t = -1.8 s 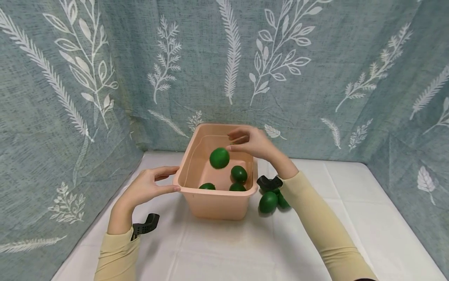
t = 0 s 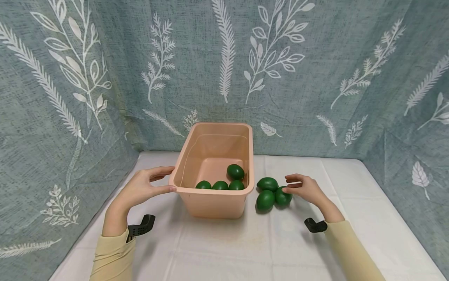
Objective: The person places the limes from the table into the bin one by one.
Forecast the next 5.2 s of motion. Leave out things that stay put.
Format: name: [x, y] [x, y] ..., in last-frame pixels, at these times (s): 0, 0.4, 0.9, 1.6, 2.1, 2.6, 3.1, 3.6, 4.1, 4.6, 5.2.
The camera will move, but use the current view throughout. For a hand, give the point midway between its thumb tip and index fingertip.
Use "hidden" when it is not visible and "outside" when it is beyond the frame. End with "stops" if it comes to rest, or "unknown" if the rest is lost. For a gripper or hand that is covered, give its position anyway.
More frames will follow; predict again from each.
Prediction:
green lime: [283, 197] [282, 196] [283, 197] [286, 190] [282, 174] [269, 162] [258, 152] [239, 148] [220, 162] [202, 184] [202, 184]
right hand: [273, 181] [272, 186] [271, 190] [274, 183] [270, 168] [257, 156] [246, 147] [228, 143] [216, 142] [232, 144] [256, 158]

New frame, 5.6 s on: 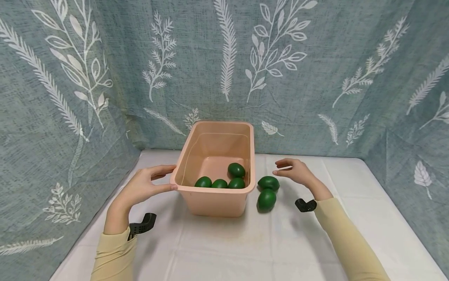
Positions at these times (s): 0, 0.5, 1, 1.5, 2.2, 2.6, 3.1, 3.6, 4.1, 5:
green lime: [269, 183] [269, 183] [267, 182] [271, 182] [276, 168] [272, 160] [261, 148] [244, 141] [219, 160] [204, 181]
right hand: [263, 166] [263, 174] [259, 178] [261, 178] [266, 164] [262, 156] [252, 145] [235, 139] [220, 135] [249, 152]

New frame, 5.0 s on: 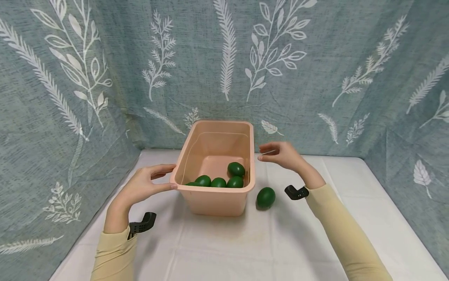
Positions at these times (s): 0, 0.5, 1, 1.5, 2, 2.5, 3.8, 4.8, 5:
green lime: [265, 197] [265, 197] [265, 197] [265, 197] [263, 197] [259, 195] [266, 158] [248, 142] [239, 141]
right hand: [248, 152] [258, 170] [259, 184] [255, 192] [255, 192] [251, 191] [258, 156] [240, 140] [232, 139]

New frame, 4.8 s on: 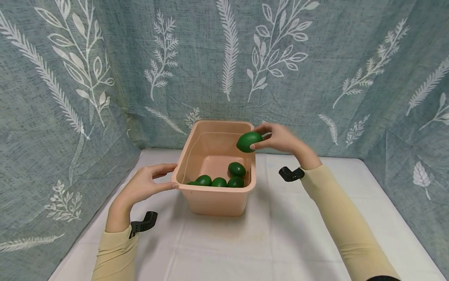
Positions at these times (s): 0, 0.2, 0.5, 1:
green lime: [250, 142] [241, 141] [230, 141] hidden
right hand: [242, 140] [233, 139] [222, 139] unknown

